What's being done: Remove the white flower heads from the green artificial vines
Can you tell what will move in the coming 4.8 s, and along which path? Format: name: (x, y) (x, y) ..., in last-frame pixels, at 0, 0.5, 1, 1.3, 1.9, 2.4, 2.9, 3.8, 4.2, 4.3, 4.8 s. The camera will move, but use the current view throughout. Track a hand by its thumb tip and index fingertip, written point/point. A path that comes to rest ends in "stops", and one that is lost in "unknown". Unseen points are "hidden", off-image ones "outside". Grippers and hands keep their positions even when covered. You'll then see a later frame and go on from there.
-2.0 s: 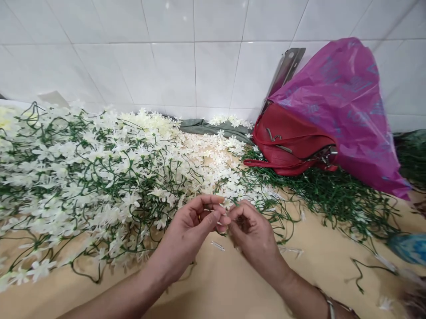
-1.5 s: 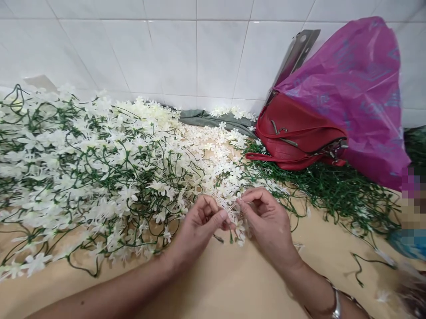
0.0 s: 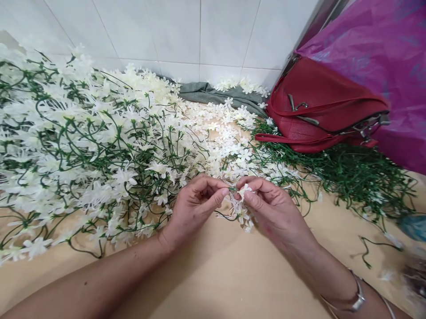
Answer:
green plastic vine stem: (224, 215) (224, 218) (221, 217) (224, 221) (222, 223) (221, 228) (222, 228) (225, 222) (219, 204) (219, 203) (224, 186)
white artificial flower head: (244, 191) (242, 191) (237, 197) (240, 197) (241, 194) (241, 200) (240, 198) (237, 198) (212, 173) (209, 174) hidden
left hand: (227, 190)/(227, 193) (231, 194)/(232, 196) (231, 194)/(231, 199) (232, 196)/(231, 203) (236, 197)/(234, 207) (236, 203)/(233, 215) (234, 200)/(233, 210) (232, 199)/(233, 209) (208, 183)/(207, 187) (206, 184)/(214, 197) (211, 180)/(218, 175)
right hand: (244, 192)/(246, 195) (242, 193)/(244, 197) (236, 197)/(240, 198) (238, 195)/(241, 198) (241, 193)/(241, 199) (239, 201)/(245, 207) (238, 194)/(238, 195) (235, 194)/(243, 202) (240, 189)/(237, 188) (238, 190)/(232, 188) (248, 186)/(252, 194)

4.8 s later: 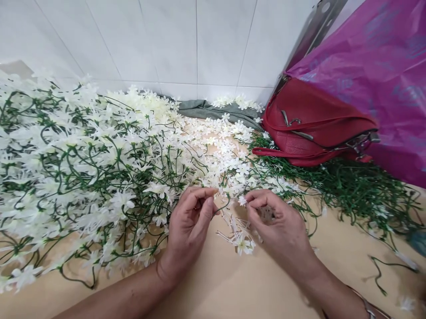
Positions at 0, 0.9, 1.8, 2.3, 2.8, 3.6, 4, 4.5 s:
small white flower head with stamens: (242, 200) (226, 196) (224, 205) (219, 200) (222, 201) (226, 203) stops
left hand: (210, 200)/(217, 193) (207, 210)/(221, 199) (221, 204)/(222, 205) (222, 202)/(219, 198) (219, 198)/(217, 200) (222, 202)/(220, 203) stops
right hand: (248, 204)/(252, 212) (235, 188)/(230, 192) (253, 214)/(249, 222) (249, 205)/(247, 207) (238, 206)/(238, 216) (231, 205)/(242, 209) (232, 207)/(231, 213) (225, 207)/(232, 199)

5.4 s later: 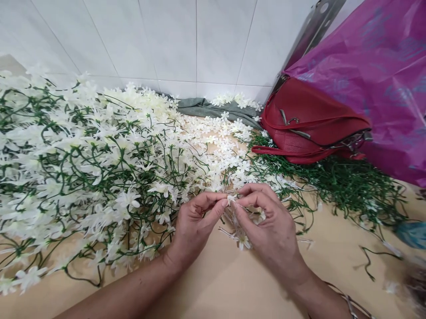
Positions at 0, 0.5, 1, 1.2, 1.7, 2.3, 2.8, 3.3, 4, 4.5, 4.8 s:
small white flower head with stamens: (231, 199) (232, 200) (228, 197) (231, 199) (233, 196) (229, 195) (230, 196) (230, 196) (237, 196) (246, 195) (239, 199)
left hand: (227, 202)/(229, 201) (227, 203)/(230, 200) (226, 197)/(226, 199) (227, 200)/(230, 201) (228, 203)/(232, 202) (229, 197)/(228, 201) (231, 200)/(230, 198) (227, 200)/(232, 202) (227, 201)/(234, 195) (222, 199)/(226, 177) (219, 193)/(224, 175)
right hand: (238, 202)/(239, 210) (233, 202)/(234, 210) (235, 202)/(237, 210) (234, 202)/(236, 209) (234, 201)/(237, 208) (232, 199)/(233, 207) (232, 199)/(234, 206) (229, 199)/(234, 204) (240, 195)/(240, 201) (247, 196)/(254, 203) (243, 198)/(243, 198)

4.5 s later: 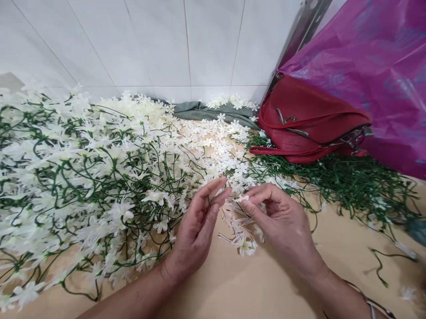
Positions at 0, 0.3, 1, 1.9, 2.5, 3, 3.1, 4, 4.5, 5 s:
small white flower head with stamens: (244, 198) (237, 203) (254, 193) (247, 193) (239, 207) (238, 208) (237, 209) (234, 206) (233, 205) (230, 204)
left hand: (218, 204)/(221, 181) (215, 198)/(219, 179) (220, 209)/(224, 187) (225, 209)/(236, 202) (224, 205)/(227, 202) (229, 210)/(232, 206) (229, 210)/(232, 207) (227, 210)/(229, 211) (226, 206)/(228, 212) (225, 205)/(228, 208)
right hand: (244, 199)/(252, 206) (240, 201)/(240, 202) (255, 195)/(246, 194) (248, 193)/(248, 194) (238, 205)/(242, 204) (237, 207)/(241, 207) (237, 207)/(241, 207) (233, 205)/(237, 205) (233, 205)/(238, 207) (230, 203)/(236, 204)

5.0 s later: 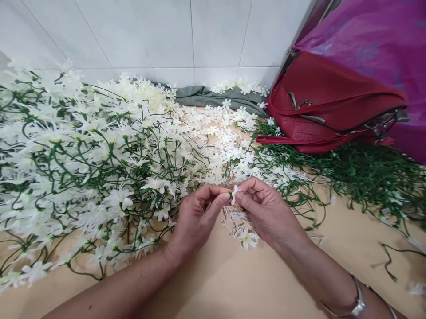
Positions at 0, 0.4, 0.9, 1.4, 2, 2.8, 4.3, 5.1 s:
small white flower head with stamens: (234, 194) (239, 195) (240, 197) (239, 199) (238, 200) (242, 197) (234, 196) (233, 193)
left hand: (229, 195)/(232, 199) (232, 198)/(234, 199) (232, 201)/(235, 200) (231, 202)/(233, 205) (233, 203)/(233, 208) (231, 203)/(232, 201) (228, 198)/(228, 199) (229, 196)/(228, 199)
right hand: (235, 194)/(240, 194) (239, 197)/(243, 192) (239, 198)/(242, 199) (235, 199)/(242, 203) (234, 200)/(241, 203) (249, 191)/(244, 189) (234, 195)/(236, 201) (232, 192)/(236, 197)

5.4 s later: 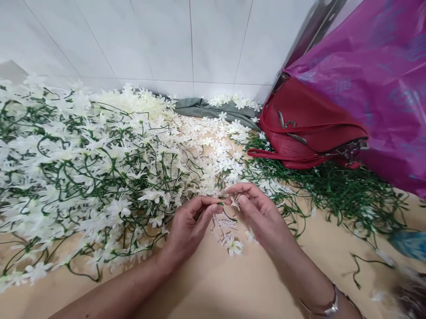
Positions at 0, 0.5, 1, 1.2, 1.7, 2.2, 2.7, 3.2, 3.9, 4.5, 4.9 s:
green plastic vine stem: (224, 211) (225, 206) (224, 207) (222, 206) (223, 207) (224, 208) (224, 209) (222, 208) (222, 207) (217, 211) (213, 211)
small white flower head with stamens: (235, 201) (239, 217) (243, 220) (240, 208) (231, 210) (231, 215) (231, 214) (228, 215) (232, 212) (227, 209) (227, 213)
left hand: (216, 207)/(220, 205) (213, 205)/(217, 203) (216, 207)/(219, 205) (217, 208)/(220, 206) (219, 211)/(222, 208) (221, 213)/(223, 214) (224, 215)/(224, 222) (223, 216)/(222, 220) (219, 210)/(219, 211) (220, 211)/(220, 217) (219, 210)/(218, 220)
right hand: (238, 196)/(231, 193) (240, 215)/(240, 220) (246, 220)/(237, 219) (242, 208)/(239, 205) (230, 208)/(231, 209) (229, 212)/(234, 216) (227, 211)/(234, 215) (226, 212)/(228, 216) (229, 211)/(233, 210) (225, 209)/(225, 209) (221, 212)/(223, 214)

